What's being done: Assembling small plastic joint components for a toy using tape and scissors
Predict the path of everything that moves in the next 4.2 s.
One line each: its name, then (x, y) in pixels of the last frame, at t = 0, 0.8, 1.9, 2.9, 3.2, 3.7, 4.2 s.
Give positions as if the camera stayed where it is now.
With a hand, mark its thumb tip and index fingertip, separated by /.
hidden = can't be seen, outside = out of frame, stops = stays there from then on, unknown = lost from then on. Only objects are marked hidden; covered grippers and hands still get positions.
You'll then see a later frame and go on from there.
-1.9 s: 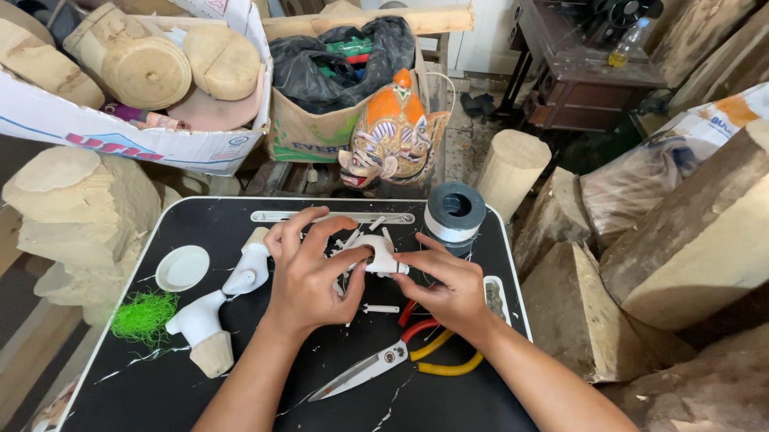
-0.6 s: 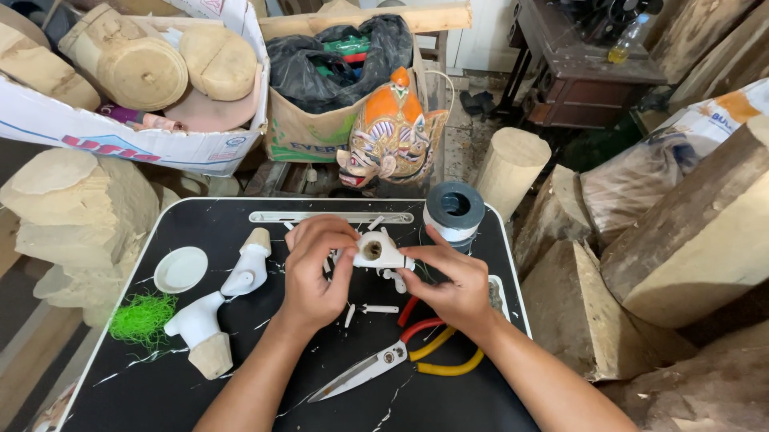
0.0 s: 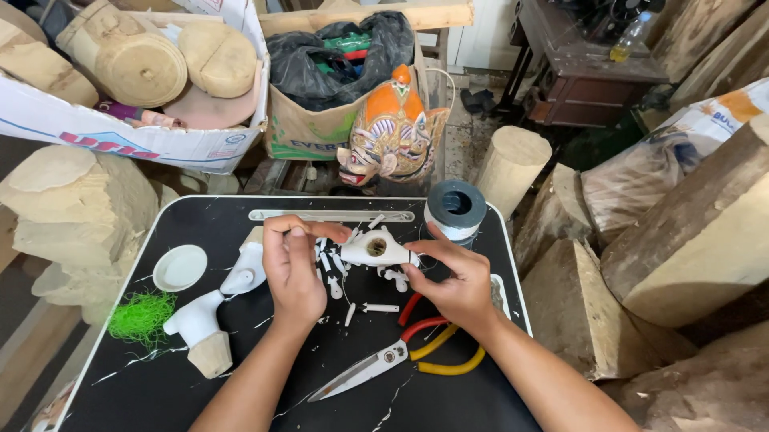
left hand: (293, 229)/(308, 236) (255, 231)/(267, 228) (226, 237)/(237, 237) (250, 234)/(259, 240) (252, 234)/(261, 240) (255, 232)/(265, 238) (260, 231)/(271, 237)
right hand: (406, 260)/(411, 245) (402, 260)/(408, 244) (405, 259)/(411, 243) (410, 253)/(414, 232) (411, 253)/(415, 233) (415, 248)/(419, 228) (422, 246)/(427, 228)

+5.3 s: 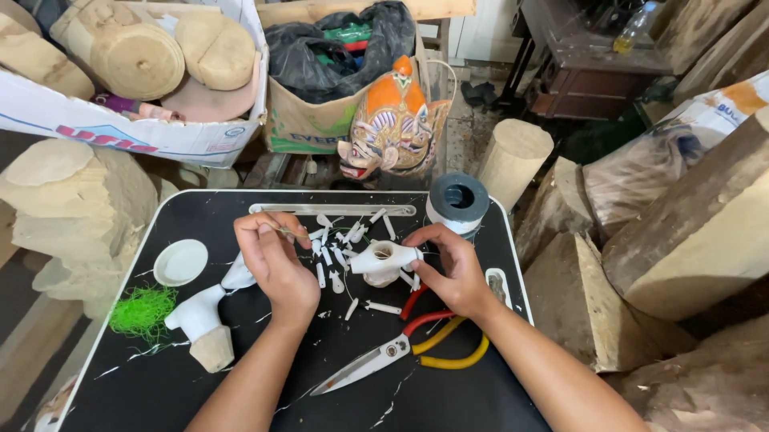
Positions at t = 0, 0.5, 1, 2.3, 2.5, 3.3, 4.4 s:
left hand: (261, 225)/(275, 232) (255, 233)/(264, 235) (252, 239)/(261, 240) (366, 251)/(384, 235) (372, 253)/(384, 240) (370, 251)/(379, 241) (358, 240)/(365, 233)
right hand: (412, 260)/(408, 243) (409, 260)/(407, 236) (408, 259)/(407, 238) (405, 265)/(408, 235) (425, 262)/(415, 227) (441, 255)/(422, 233) (390, 277)/(389, 243)

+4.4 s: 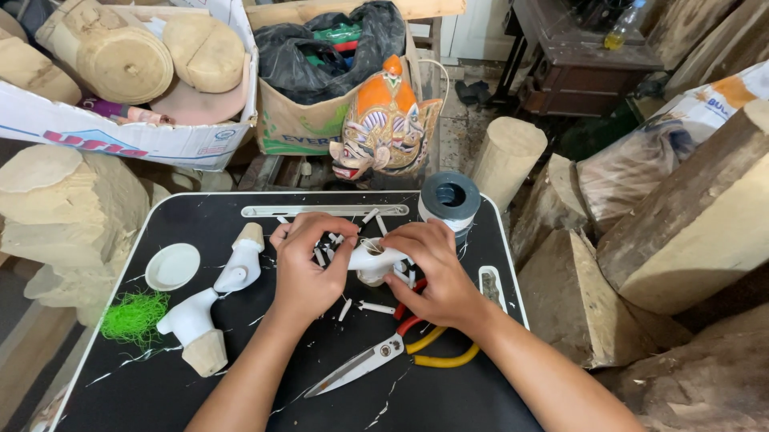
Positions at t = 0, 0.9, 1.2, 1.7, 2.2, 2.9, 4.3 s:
left hand: (350, 241)/(356, 233) (358, 240)/(359, 227) (359, 240)/(360, 228) (366, 254)/(376, 230) (366, 253)/(373, 236) (370, 243)/(377, 235) (365, 237)/(348, 229)
right hand: (382, 277)/(380, 243) (382, 284)/(367, 243) (382, 285)/(368, 239) (460, 253)/(458, 221) (463, 270)/(432, 273) (381, 269)/(383, 235) (381, 265)/(376, 238)

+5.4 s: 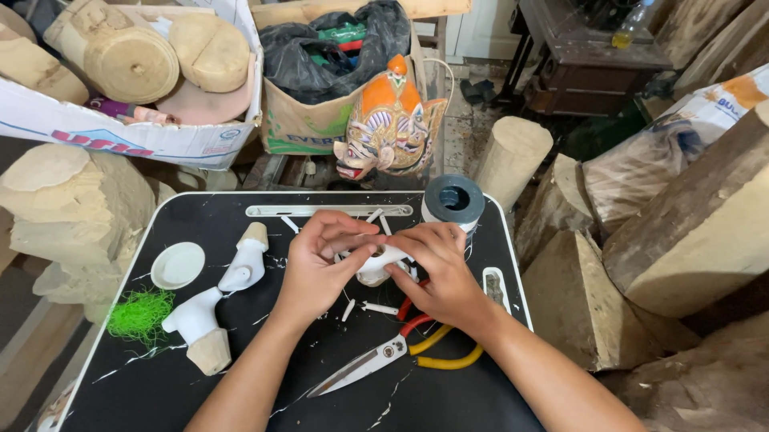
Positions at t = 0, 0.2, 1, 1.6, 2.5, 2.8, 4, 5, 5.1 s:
left hand: (374, 250)/(359, 226) (374, 245)/(361, 223) (360, 243)/(364, 237) (369, 245)/(365, 236) (382, 257)/(373, 242) (377, 252)/(385, 249) (377, 250)/(382, 245) stops
right hand: (385, 267)/(382, 239) (385, 267)/(383, 239) (387, 265)/(384, 237) (384, 267)/(384, 237) (383, 246)/(383, 240) (389, 240)/(389, 234) (382, 259)/(381, 262) (389, 246)/(389, 239) (389, 243)/(391, 236)

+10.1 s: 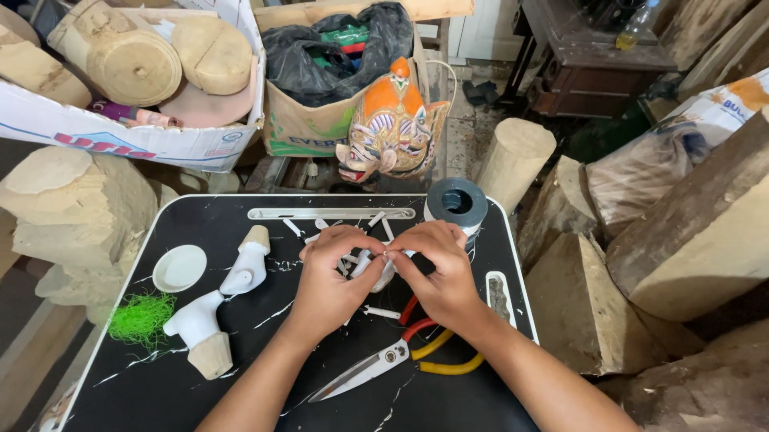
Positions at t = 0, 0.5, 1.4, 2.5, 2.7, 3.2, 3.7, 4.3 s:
white puppet torso with neck hole and jointed arm: (377, 265) (378, 265) (376, 264) (379, 262) (380, 260) (381, 260) (388, 259) (389, 254)
left hand: (383, 258)/(383, 252) (382, 254)/(384, 250) (384, 259)/(389, 252) (390, 253)/(391, 253) (388, 253)/(386, 249) (386, 252)/(385, 249) (411, 273)/(399, 224) (416, 248)/(409, 241)
right hand: (391, 251)/(387, 247) (392, 250)/(388, 247) (399, 248)/(396, 248) (403, 244)/(399, 243) (406, 248)/(398, 230) (418, 251)/(402, 240) (414, 247)/(411, 241) (417, 246)/(418, 241)

